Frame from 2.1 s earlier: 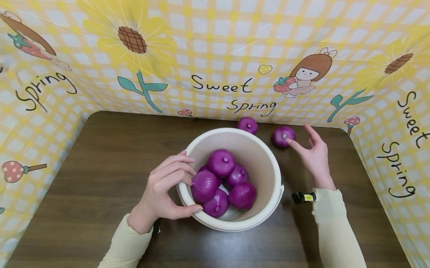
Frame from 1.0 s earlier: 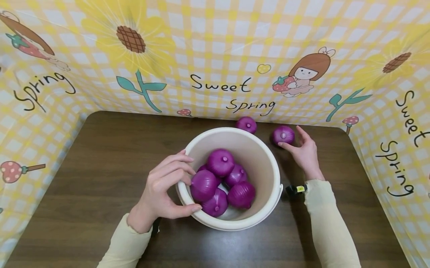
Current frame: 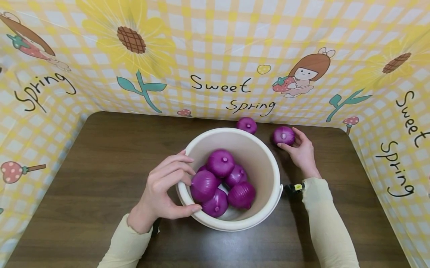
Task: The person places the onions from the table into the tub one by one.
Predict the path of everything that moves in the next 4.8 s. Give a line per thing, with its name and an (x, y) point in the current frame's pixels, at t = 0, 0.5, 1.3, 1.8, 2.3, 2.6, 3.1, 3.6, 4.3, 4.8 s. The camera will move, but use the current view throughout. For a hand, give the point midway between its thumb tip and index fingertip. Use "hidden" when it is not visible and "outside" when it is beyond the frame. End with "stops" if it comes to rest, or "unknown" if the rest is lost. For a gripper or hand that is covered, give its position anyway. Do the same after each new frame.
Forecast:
purple onion: (284, 136) (284, 136) (287, 136) (288, 135) (288, 134) (288, 134) (289, 132) (290, 130) (289, 127) (288, 126)
right hand: (278, 135) (279, 135) (281, 135) (282, 134) (282, 133) (283, 132) (284, 131) (285, 130) stops

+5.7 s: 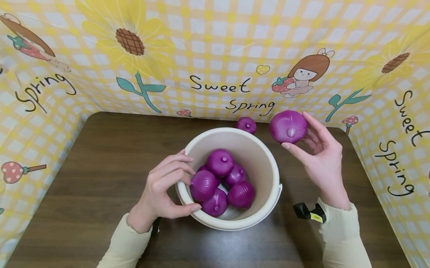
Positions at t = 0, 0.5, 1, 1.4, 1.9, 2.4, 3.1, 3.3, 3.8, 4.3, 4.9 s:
purple onion: (288, 127) (288, 131) (285, 135) (280, 139) (264, 148) (252, 160) (244, 172) (242, 173) (227, 186) stops
right hand: (286, 130) (286, 133) (285, 140) (279, 144) (264, 150) (251, 161) (243, 173) (242, 175) (245, 170) (253, 161) (265, 151)

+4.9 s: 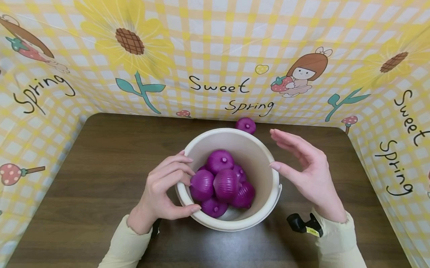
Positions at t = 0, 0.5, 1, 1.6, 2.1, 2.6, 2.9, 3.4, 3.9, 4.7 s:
right hand: (265, 149) (273, 141) (278, 134) (279, 125) (278, 123) (271, 122) (266, 122) (256, 123) (247, 126) (243, 127)

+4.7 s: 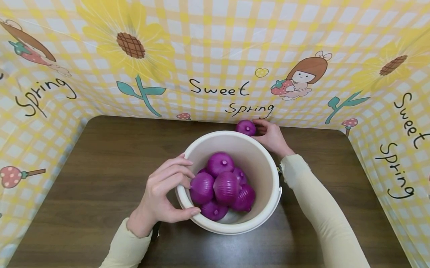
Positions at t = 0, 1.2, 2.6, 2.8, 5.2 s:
purple onion: (246, 129) (246, 129) (260, 133) (262, 134) (277, 132)
right hand: (243, 129) (242, 129) (254, 132) (257, 133) (274, 132)

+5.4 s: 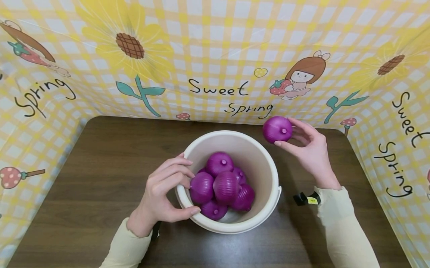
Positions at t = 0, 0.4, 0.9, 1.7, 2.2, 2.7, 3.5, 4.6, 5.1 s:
purple onion: (277, 130) (280, 129) (282, 130) (281, 135) (277, 141) (272, 147) (260, 156) (254, 163) (252, 172)
right hand: (275, 131) (277, 129) (280, 131) (280, 139) (277, 145) (272, 151) (260, 158) (253, 165) (252, 166)

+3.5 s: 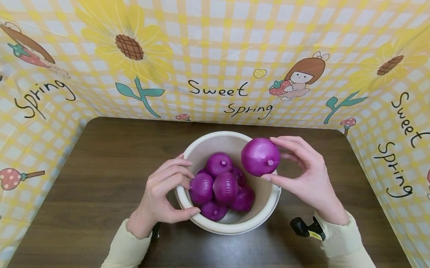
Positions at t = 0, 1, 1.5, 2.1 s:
purple onion: (260, 157) (254, 164) (251, 172) (244, 174)
right hand: (260, 159) (252, 165) (251, 167) (255, 163)

